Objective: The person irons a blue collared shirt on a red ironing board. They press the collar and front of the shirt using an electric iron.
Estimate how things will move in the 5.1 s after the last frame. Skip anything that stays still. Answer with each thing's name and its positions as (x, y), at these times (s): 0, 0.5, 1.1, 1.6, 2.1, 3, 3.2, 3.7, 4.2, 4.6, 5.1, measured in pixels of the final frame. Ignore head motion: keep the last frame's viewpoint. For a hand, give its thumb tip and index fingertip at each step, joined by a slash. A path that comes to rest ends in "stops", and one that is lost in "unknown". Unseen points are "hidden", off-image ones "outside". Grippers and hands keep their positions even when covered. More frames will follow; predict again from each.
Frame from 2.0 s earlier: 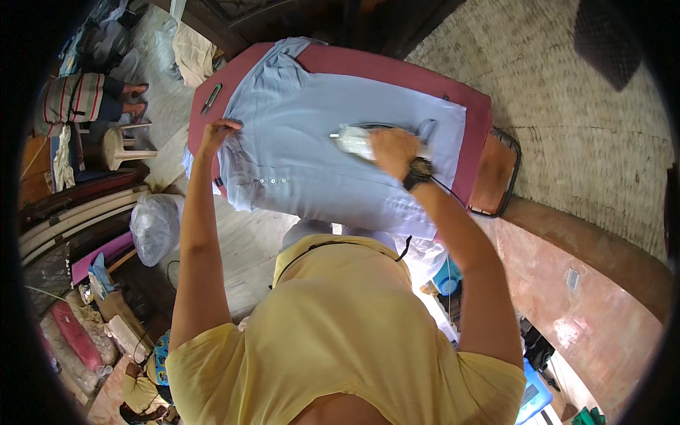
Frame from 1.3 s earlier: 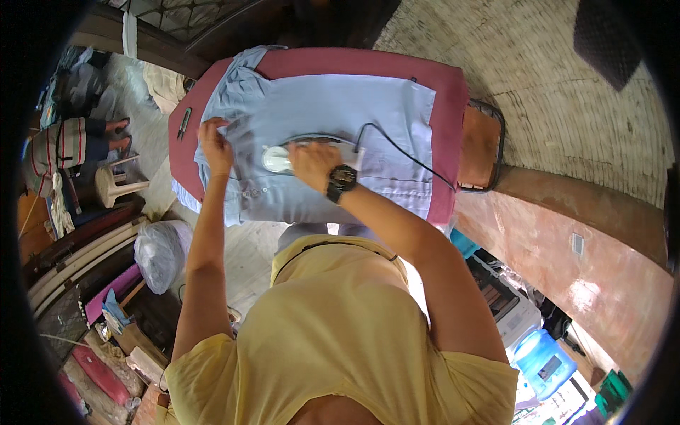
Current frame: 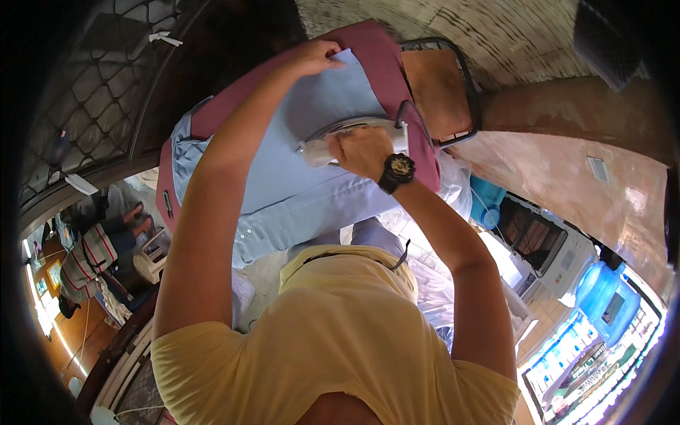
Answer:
white electric iron: (351, 142) (350, 144) (310, 124) (268, 161) (243, 159) (210, 195) (208, 194) (213, 195) (210, 196) (211, 198) (207, 205)
light blue collared shirt: (300, 165) (290, 165) (271, 176) (256, 196) (261, 177) (251, 195) (250, 197) (251, 205) (253, 201) (246, 202) (247, 198)
left hand: (344, 62)/(339, 53) (333, 63)/(329, 54) (219, 163)/(216, 158) (191, 169)/(187, 155) (213, 130)/(212, 123) (187, 188)/(183, 184) (205, 221)/(195, 214) (198, 231)/(194, 232) (199, 214)/(196, 217) (196, 212)/(188, 213) (185, 193)/(184, 194)
right hand: (332, 139)/(348, 148) (327, 143)/(350, 142) (290, 109)/(310, 115) (244, 157)/(269, 148) (218, 156)/(246, 141) (200, 207)/(213, 180) (197, 209)/(211, 181) (203, 208)/(214, 183) (200, 210)/(211, 185) (201, 212)/(215, 189) (194, 216)/(211, 192)

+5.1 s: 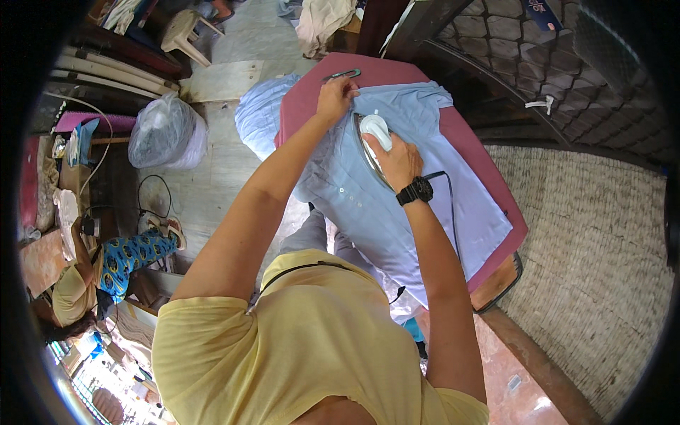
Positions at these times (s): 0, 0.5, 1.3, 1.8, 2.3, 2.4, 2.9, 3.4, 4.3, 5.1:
white electric iron: (381, 148) (380, 134) (374, 131) (367, 120) (347, 114) (348, 115) (362, 153) (372, 139) (362, 137) (359, 141)
left hand: (354, 92)/(353, 90) (314, 125)/(315, 114) (324, 117)/(316, 107) (324, 116)/(316, 111) (318, 119)/(311, 117) (318, 119)/(312, 117) (318, 117)/(314, 116) (313, 115)/(310, 116) (324, 166)/(332, 149) (325, 170)/(331, 155)
right hand: (369, 135)/(390, 145) (364, 120)/(384, 132) (358, 124)/(379, 125) (351, 107)/(375, 112) (328, 107)/(353, 107) (328, 106)/(354, 108) (345, 145)/(368, 145) (353, 137)/(371, 134) (341, 140)/(357, 125) (340, 144)/(356, 128)

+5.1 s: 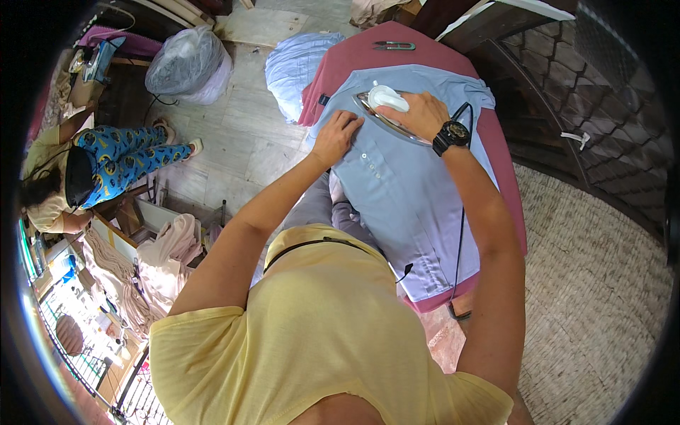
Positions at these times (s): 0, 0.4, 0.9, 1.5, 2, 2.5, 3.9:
white electric iron: (398, 114) (407, 166) (354, 169) (345, 162) (342, 162) (339, 157) (343, 147)
left hand: (351, 133)/(362, 120) (357, 111)/(366, 106) (366, 110)/(368, 109) (369, 112)/(370, 109) (369, 112)/(370, 108) (370, 112)/(371, 108) (369, 86)/(364, 73)
right hand: (380, 110)/(397, 101) (397, 154)/(406, 160) (349, 153)/(359, 162) (343, 146)/(351, 160) (339, 144)/(349, 157) (336, 140)/(344, 157) (347, 129)/(345, 147)

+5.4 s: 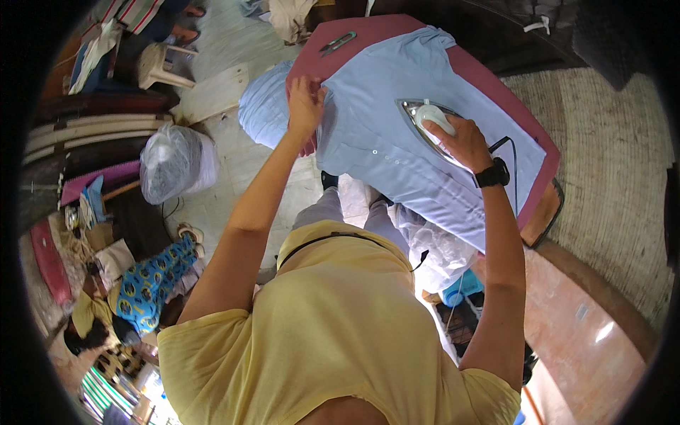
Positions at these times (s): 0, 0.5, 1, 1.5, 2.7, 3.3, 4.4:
white electric iron: (439, 132) (405, 117) (363, 103) (381, 90) (401, 126) (531, 181) (531, 172)
left hand: (328, 91)/(320, 79) (324, 94)/(316, 87) (316, 78)/(313, 83) (329, 84)/(317, 89) (320, 84)/(309, 88) (315, 82)/(300, 77) (306, 80)/(296, 79)
right hand: (426, 124)/(437, 129) (389, 121)/(401, 105) (344, 105)/(365, 96) (366, 91)/(387, 86) (384, 129)/(399, 121) (536, 179)/(540, 174) (549, 163)/(541, 173)

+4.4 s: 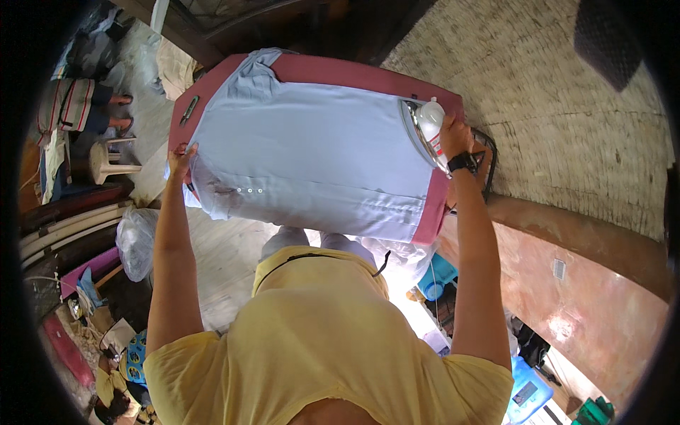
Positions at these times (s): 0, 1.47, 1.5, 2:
white electric iron: (430, 134) (264, 129) (247, 123) (212, 125)
light blue collared shirt: (308, 154) (302, 155) (303, 153) (293, 153)
left hand: (195, 145)/(189, 147) (212, 144)/(202, 149) (212, 144)/(202, 149) (204, 144)/(196, 146)
right hand: (445, 114)/(446, 130) (241, 131)/(266, 118) (231, 130)/(257, 117) (191, 131)/(217, 119)

